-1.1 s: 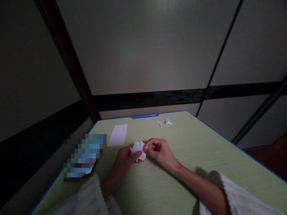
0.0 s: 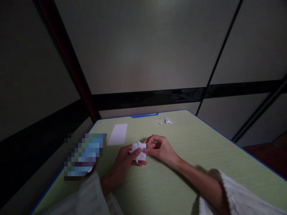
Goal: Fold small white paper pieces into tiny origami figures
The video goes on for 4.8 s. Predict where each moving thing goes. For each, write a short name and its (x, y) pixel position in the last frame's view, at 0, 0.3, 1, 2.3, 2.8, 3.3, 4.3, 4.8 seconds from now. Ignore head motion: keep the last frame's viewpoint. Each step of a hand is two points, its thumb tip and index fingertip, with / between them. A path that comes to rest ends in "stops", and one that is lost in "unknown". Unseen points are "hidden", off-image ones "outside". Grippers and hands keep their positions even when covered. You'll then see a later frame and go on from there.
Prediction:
folded white origami paper: (139, 152) (139, 151) (140, 152) (140, 155) (140, 156) (140, 154) (144, 163) (141, 154)
left hand: (143, 149)/(144, 149) (143, 147)/(144, 148) (142, 147)/(145, 148) (144, 152)/(145, 156) (145, 154)/(146, 157) (144, 152)/(147, 154) (148, 160)/(147, 165) (145, 152)/(146, 154)
right hand: (144, 153)/(148, 149) (144, 150)/(147, 153) (150, 150)/(150, 152) (143, 152)/(148, 156) (143, 153)/(147, 159) (144, 150)/(148, 155) (142, 155)/(148, 159) (141, 152)/(144, 160)

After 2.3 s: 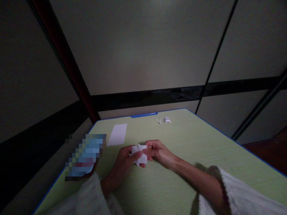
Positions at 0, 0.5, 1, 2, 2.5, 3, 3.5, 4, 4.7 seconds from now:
folded white origami paper: (139, 155) (140, 156) (140, 153) (144, 162) (141, 154) (141, 156) (141, 155) (141, 154) (143, 146)
left hand: (144, 151)/(145, 155) (145, 153)/(146, 156) (143, 151)/(147, 153) (147, 159)/(146, 164) (144, 151)/(145, 154) (141, 149)/(138, 156) (138, 145)/(136, 154) (143, 149)/(142, 154) (145, 150)/(145, 151)
right hand: (142, 151)/(148, 156) (142, 152)/(146, 158) (144, 149)/(148, 155) (141, 155)/(147, 158) (140, 152)/(144, 159) (141, 153)/(146, 158) (141, 154)/(146, 159) (141, 155)/(149, 154) (145, 146)/(150, 145)

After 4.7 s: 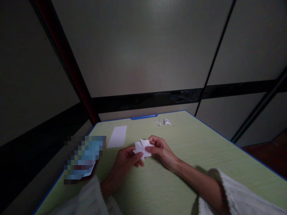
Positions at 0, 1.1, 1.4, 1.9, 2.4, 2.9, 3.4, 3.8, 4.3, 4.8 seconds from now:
left hand: (144, 152)/(145, 154) (135, 151)/(138, 145) (139, 158)/(146, 158) (138, 160)/(148, 159) (135, 161)/(147, 160) (137, 162)/(149, 160) (136, 164)/(149, 160) (137, 158)/(146, 153) (143, 154)/(143, 159) (141, 151)/(141, 159)
right hand: (145, 149)/(150, 147) (151, 152)/(147, 154) (149, 159)/(147, 158) (148, 154)/(148, 158) (147, 153)/(148, 155) (147, 154)/(150, 151) (148, 155)/(151, 150) (148, 158)/(150, 148) (143, 152)/(148, 143) (143, 152)/(146, 145)

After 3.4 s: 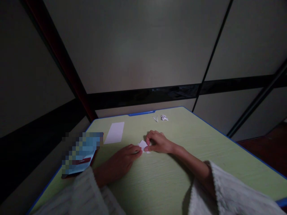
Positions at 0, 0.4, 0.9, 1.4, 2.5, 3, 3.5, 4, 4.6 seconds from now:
folded white origami paper: (143, 146) (144, 147) (140, 142) (137, 142) (138, 142) (137, 143) (135, 147) (134, 144) (133, 142)
left hand: (133, 158)/(146, 155) (134, 153)/(142, 147) (140, 148)/(140, 154) (138, 146)/(137, 153) (138, 148)/(139, 160) (138, 149)/(139, 159) (139, 149)/(138, 148) (138, 145)/(136, 142) (135, 142)/(130, 135)
right hand: (145, 150)/(148, 145) (145, 152)/(147, 143) (139, 147)/(144, 138) (139, 146)/(142, 140) (139, 151)/(140, 159) (139, 149)/(143, 158) (138, 153)/(143, 161) (137, 147)/(142, 148) (137, 148)/(139, 144)

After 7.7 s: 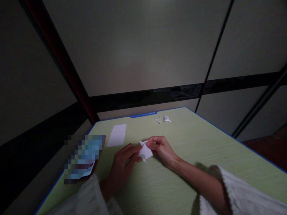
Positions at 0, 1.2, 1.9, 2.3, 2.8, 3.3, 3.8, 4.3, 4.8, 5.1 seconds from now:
left hand: (140, 153)/(146, 149) (139, 154)/(142, 156) (140, 153)/(142, 154) (140, 154)/(143, 155) (140, 155)/(144, 156) (141, 156)/(145, 157) (142, 155)/(141, 151) (144, 152)/(144, 161) (142, 152)/(142, 162) (142, 152)/(143, 159)
right hand: (145, 144)/(146, 147) (145, 145)/(146, 149) (144, 144)/(145, 147) (146, 144)/(146, 147) (143, 145)/(145, 148) (145, 143)/(147, 150) (141, 149)/(144, 153) (142, 150)/(144, 154) (142, 145)/(145, 154) (142, 147)/(144, 151)

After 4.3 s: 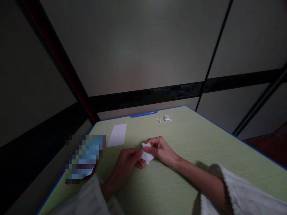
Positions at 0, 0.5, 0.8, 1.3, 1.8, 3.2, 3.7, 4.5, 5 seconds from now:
right hand: (142, 150)/(145, 153) (143, 144)/(145, 153) (143, 146)/(145, 150) (143, 146)/(145, 150) (144, 145)/(145, 148) (142, 149)/(147, 153) (143, 145)/(144, 154) (143, 144)/(146, 152) (146, 141)/(148, 151)

